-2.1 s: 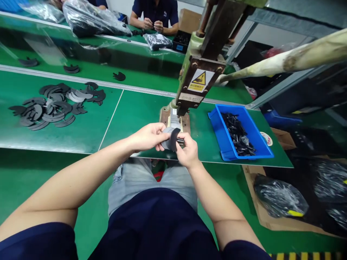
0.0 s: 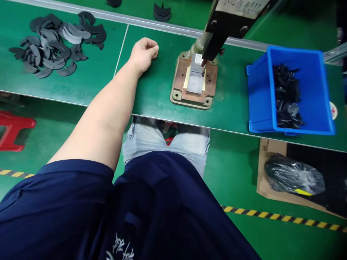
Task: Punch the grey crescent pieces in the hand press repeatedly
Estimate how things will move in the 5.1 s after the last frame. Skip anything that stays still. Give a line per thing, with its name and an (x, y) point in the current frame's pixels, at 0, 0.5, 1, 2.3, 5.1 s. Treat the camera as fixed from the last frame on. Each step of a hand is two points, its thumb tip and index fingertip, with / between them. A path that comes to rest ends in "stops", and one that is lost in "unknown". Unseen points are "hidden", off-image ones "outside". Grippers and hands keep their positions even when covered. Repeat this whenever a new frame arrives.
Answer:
black plastic clip: hidden hidden hidden (193, 115) (202, 70)
left hand: (158, 48)/(157, 47) (159, 48)/(157, 47) (160, 55)/(160, 54) (188, 120)/(193, 113) (201, 63)/(189, 63)

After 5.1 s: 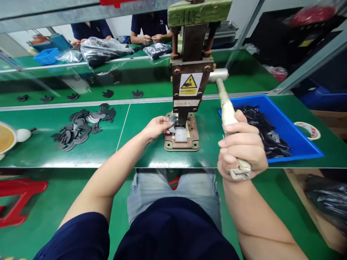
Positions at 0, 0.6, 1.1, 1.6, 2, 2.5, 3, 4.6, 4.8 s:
tape-wrapped press lever: hidden (232, 115) (229, 112) (229, 112) (229, 115) (228, 115) (226, 115) (305, 31) (305, 31)
black plastic clip: (179, 126) hidden hidden hidden hidden hidden hidden (180, 147) (183, 148)
dark crescent piece: (172, 121) (180, 123) (180, 126) (180, 126) (180, 126) (180, 126) (180, 126) (189, 143) (186, 144)
grey crescent piece: hidden hidden hidden hidden (151, 126) (167, 122) (170, 123) (166, 147) (167, 148)
left hand: (177, 123)/(169, 123) (183, 125)/(175, 125) (156, 120)/(156, 120) unknown

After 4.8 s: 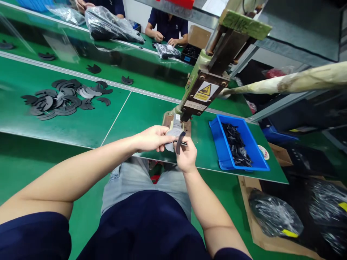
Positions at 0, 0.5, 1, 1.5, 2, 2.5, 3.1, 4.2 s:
dark crescent piece: (179, 142) (173, 144) (176, 137) hidden hidden hidden hidden hidden
grey crescent piece: (171, 139) (171, 142) (177, 135) (169, 129) (163, 87) stops
black plastic clip: hidden hidden hidden hidden hidden hidden (245, 144) (174, 153)
left hand: (180, 139)/(169, 141) (178, 142)/(165, 141) (179, 140)/(169, 145) (170, 127)/(162, 132) (161, 97)/(158, 96) (157, 114)/(155, 112) (156, 123)/(152, 119) (176, 155)/(176, 151)
right hand: (175, 144)/(175, 140) (177, 149)/(176, 146) (177, 148)/(177, 144) (185, 148)/(186, 139) (230, 153)/(228, 148) (226, 149)/(230, 148) (254, 140)/(251, 138) (184, 147)/(181, 146)

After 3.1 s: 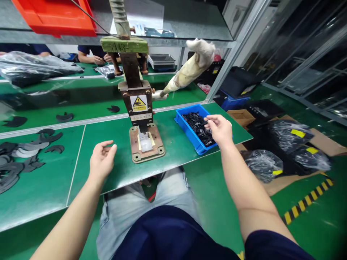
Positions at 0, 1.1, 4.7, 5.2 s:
tape-wrapped press lever: (185, 74) (185, 74) (159, 121) (160, 121)
black plastic clip: (207, 124) (151, 163) (142, 135) (142, 135)
dark crescent piece: hidden hidden (124, 140) (116, 141)
left hand: (118, 146)/(114, 143) (147, 167)/(147, 163) (122, 144)/(122, 140) (114, 144)/(115, 142)
right hand: (206, 120)/(205, 118) (151, 156)/(151, 155) (170, 149)/(174, 149) (170, 149)/(171, 151)

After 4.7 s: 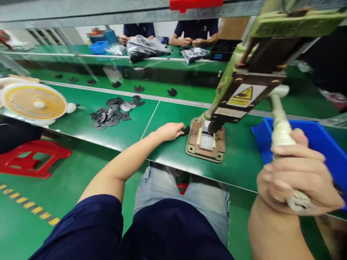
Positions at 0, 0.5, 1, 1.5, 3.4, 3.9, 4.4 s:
tape-wrapped press lever: (283, 136) (285, 138) (286, 138) (287, 139) (283, 136) (290, 138) (284, 138)
dark crescent piece: (185, 130) (179, 128) (190, 126) (204, 130) (207, 133) stops
grey crescent piece: hidden hidden hidden hidden (149, 113) (177, 126) (195, 128)
left hand: (182, 133)/(183, 129) (176, 129)/(177, 128) (196, 127)/(189, 129) (211, 132)/(203, 133) (148, 116)/(150, 109) (176, 128)/(177, 126) (198, 130)/(193, 132)

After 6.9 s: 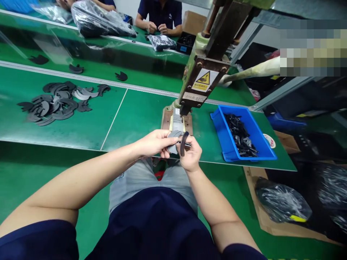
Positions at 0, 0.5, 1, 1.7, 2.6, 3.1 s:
grey crescent piece: (174, 142) (170, 139) (169, 137) (155, 78) stops
left hand: (183, 139)/(174, 144) (179, 137)/(168, 141) (173, 132)/(168, 135) (156, 97)/(153, 97) (155, 127)/(155, 126) (174, 141)/(175, 133)
right hand: (176, 146)/(179, 143) (178, 147)/(179, 143) (182, 147)/(182, 139) (244, 141)/(245, 137) unknown

